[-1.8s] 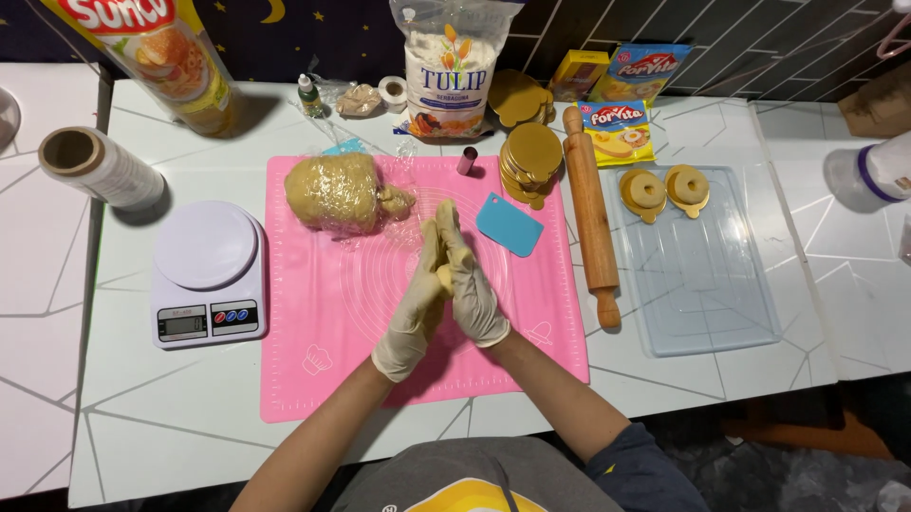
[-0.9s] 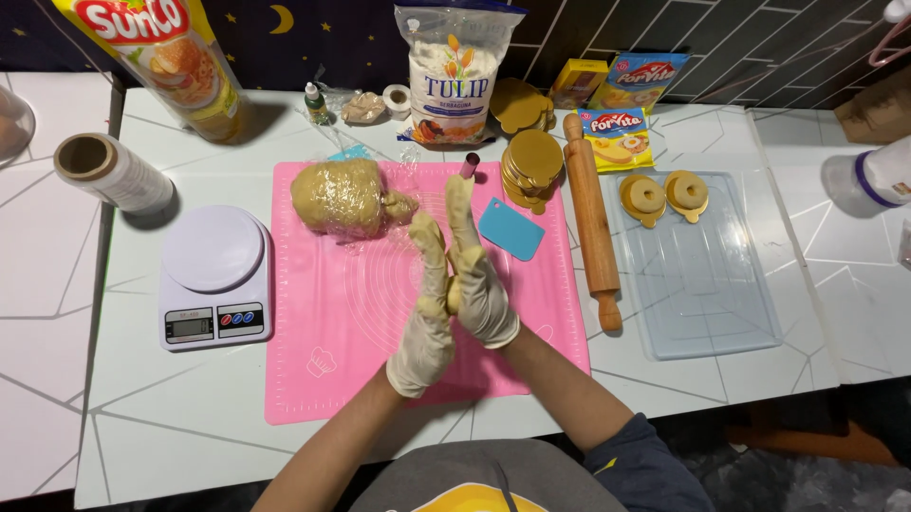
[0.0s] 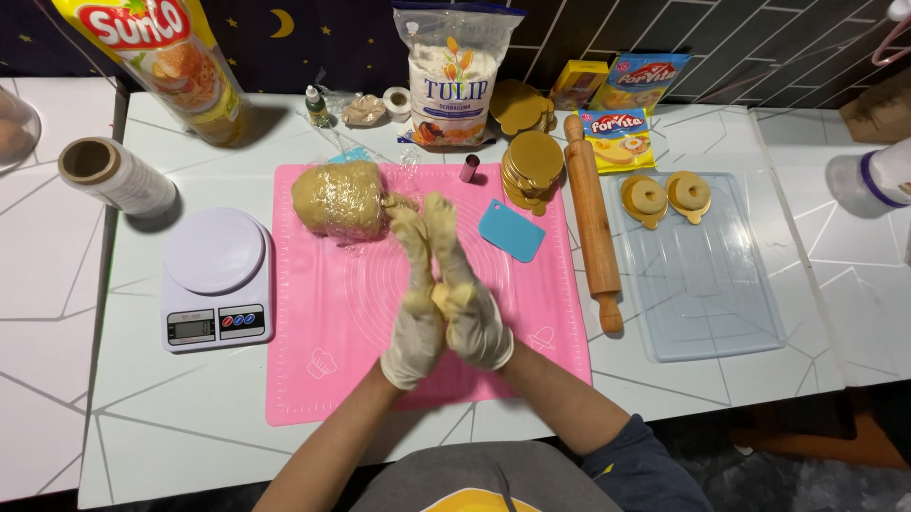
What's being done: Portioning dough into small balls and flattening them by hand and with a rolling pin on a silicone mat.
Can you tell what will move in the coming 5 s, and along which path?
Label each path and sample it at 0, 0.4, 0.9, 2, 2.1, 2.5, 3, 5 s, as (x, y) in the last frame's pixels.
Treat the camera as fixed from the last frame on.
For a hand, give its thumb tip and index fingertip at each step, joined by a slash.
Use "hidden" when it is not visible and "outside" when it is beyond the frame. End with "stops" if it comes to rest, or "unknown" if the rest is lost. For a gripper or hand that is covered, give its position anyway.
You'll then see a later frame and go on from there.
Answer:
small dough ball: (441, 296) (427, 305) (438, 301) (445, 291) (415, 285) (428, 292) (416, 294) (419, 297)
left hand: (420, 289)/(416, 227) (371, 274)/(385, 197) (382, 285)/(393, 211) (367, 287)/(377, 187) (369, 271)/(375, 182) (430, 305)/(408, 219) (394, 280)/(388, 199) (366, 258)/(363, 189)
right hand: (433, 263)/(421, 218) (436, 288)/(421, 233) (454, 254)/(434, 197) (456, 238)/(443, 196) (424, 275)/(413, 230) (442, 290)/(448, 238) (434, 271)/(422, 223) (439, 256)/(424, 214)

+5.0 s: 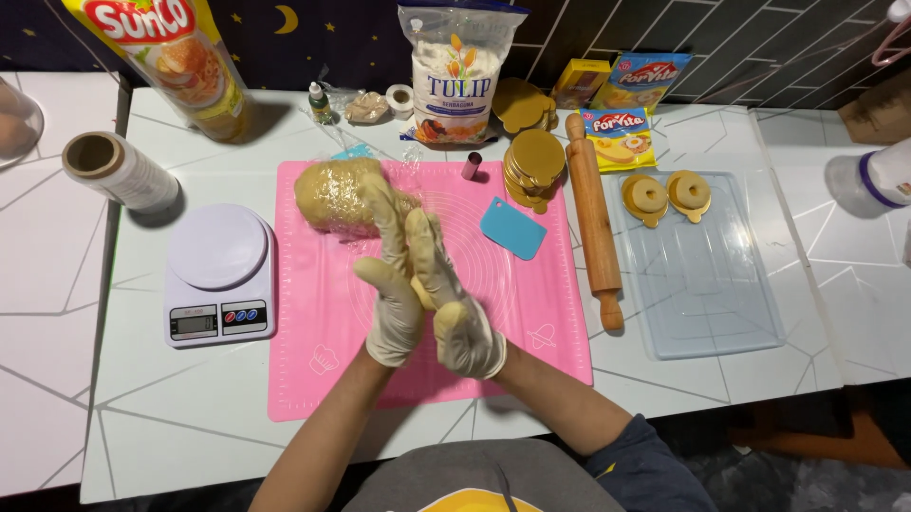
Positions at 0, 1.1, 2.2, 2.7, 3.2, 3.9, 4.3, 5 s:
small dough ball: (421, 292) (447, 290) (421, 293) (420, 294) (419, 288) (411, 298) (434, 273) (442, 271)
left hand: (369, 252)/(367, 184) (408, 288)/(414, 213) (394, 268)/(409, 252) (430, 312)/(415, 308) (425, 282)/(446, 273) (325, 242)/(385, 195) (421, 257)/(428, 262) (394, 258)/(393, 252)
right hand: (441, 251)/(426, 210) (455, 240)/(435, 194) (439, 252)/(418, 208) (416, 270)/(400, 232) (441, 261)/(408, 217) (389, 323)/(389, 264) (414, 299)/(426, 246) (435, 291)/(443, 249)

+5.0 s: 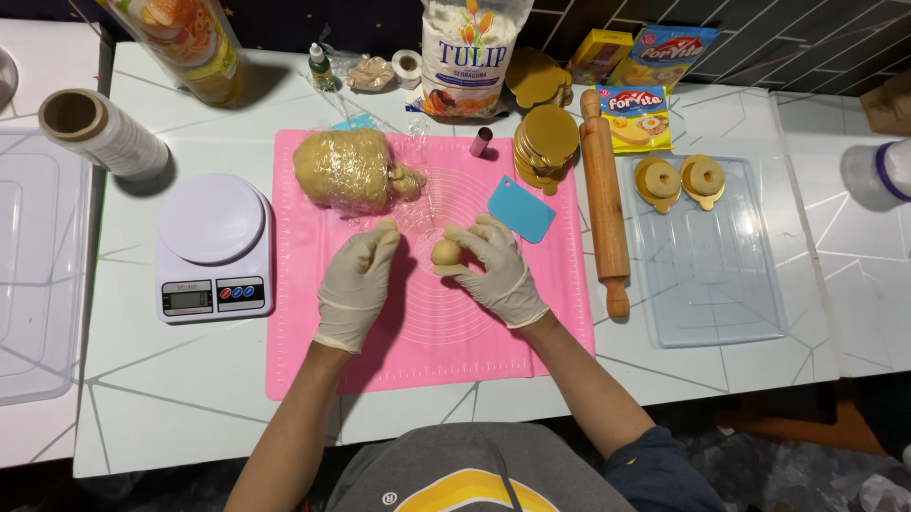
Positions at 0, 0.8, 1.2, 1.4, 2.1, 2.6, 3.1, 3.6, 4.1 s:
left hand: (396, 239)/(395, 232) (410, 241)/(405, 208) (399, 254)/(400, 230) (442, 280)/(429, 245) (413, 275)/(404, 241) (422, 273)/(414, 236) (467, 299)/(449, 243) (470, 288)/(452, 233) (431, 269)/(421, 232)
right hand: (438, 275)/(448, 230) (434, 272)/(447, 232) (442, 272)/(459, 221) (445, 274)/(446, 235) (438, 278)/(426, 237) (446, 281)/(429, 243) (467, 262)/(454, 230) (474, 256)/(463, 225) (451, 262)/(445, 225)

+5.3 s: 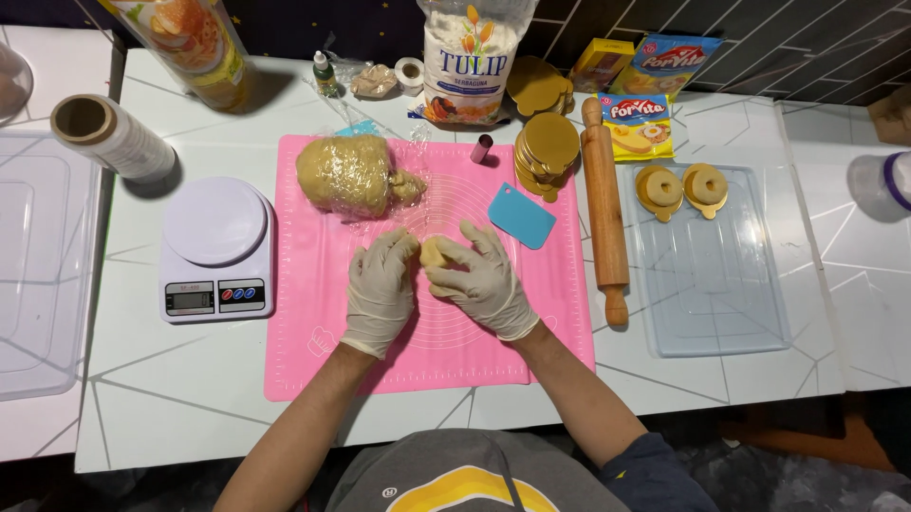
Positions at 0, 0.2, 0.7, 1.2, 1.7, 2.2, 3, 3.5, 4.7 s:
left hand: (410, 260)/(417, 240) (417, 277)/(426, 240) (415, 290)/(436, 252) (407, 282)/(423, 242) (395, 276)/(406, 240) (409, 289)/(411, 245) (425, 295)/(439, 253) (406, 283)/(408, 243) (400, 277)/(406, 254)
right hand: (426, 287)/(428, 274) (460, 262)/(455, 245) (441, 294)/(441, 257) (426, 299)/(429, 257) (419, 285)/(427, 238) (435, 277)/(427, 232) (442, 290)/(444, 246) (425, 286)/(433, 240) (421, 291)/(419, 249)

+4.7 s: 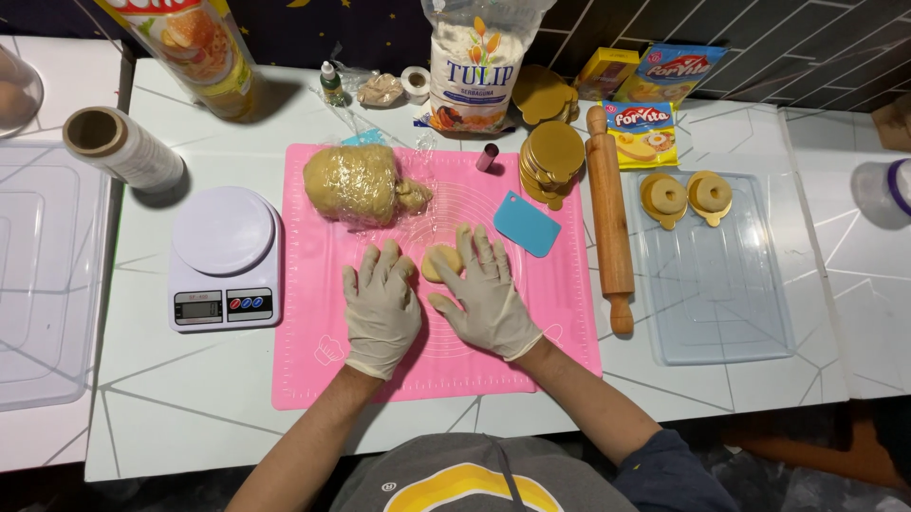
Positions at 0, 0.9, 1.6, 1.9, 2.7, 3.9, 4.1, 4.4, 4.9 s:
left hand: (407, 283)/(413, 262) (413, 297)/(426, 244) (434, 298)/(436, 246) (448, 296)/(450, 248) (448, 299)/(436, 251) (420, 286)/(396, 244) (420, 286)/(396, 243) (421, 285)/(399, 244) (437, 296)/(435, 249)
right hand: (429, 299)/(426, 257) (435, 304)/(434, 263) (441, 297)/(450, 250) (451, 294)/(462, 245) (439, 284)/(441, 240) (432, 287)/(426, 248) (433, 288)/(427, 248) (432, 295)/(425, 256) (444, 302)/(444, 259)

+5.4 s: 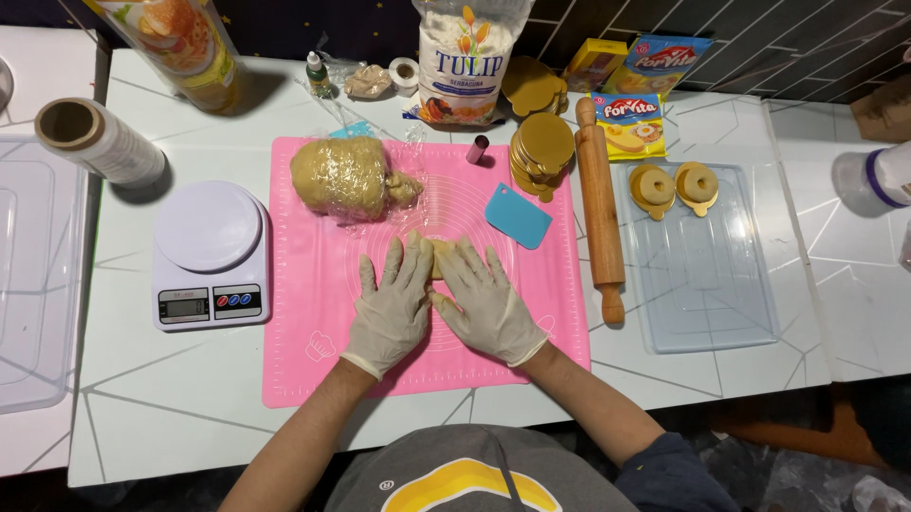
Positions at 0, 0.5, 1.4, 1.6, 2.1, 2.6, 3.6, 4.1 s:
left hand: (429, 294)/(431, 246) (431, 300)/(437, 249) (431, 296)/(432, 264) (424, 287)/(419, 258) (414, 289)/(405, 247) (423, 291)/(411, 245) (434, 292)/(429, 244) (433, 288)/(420, 240)
right hand: (433, 305)/(434, 256) (434, 302)/(444, 250) (434, 279)/(428, 236) (430, 279)/(422, 237) (420, 286)/(417, 242) (428, 299)/(428, 256) (435, 298)/(451, 250) (436, 290)/(453, 239)

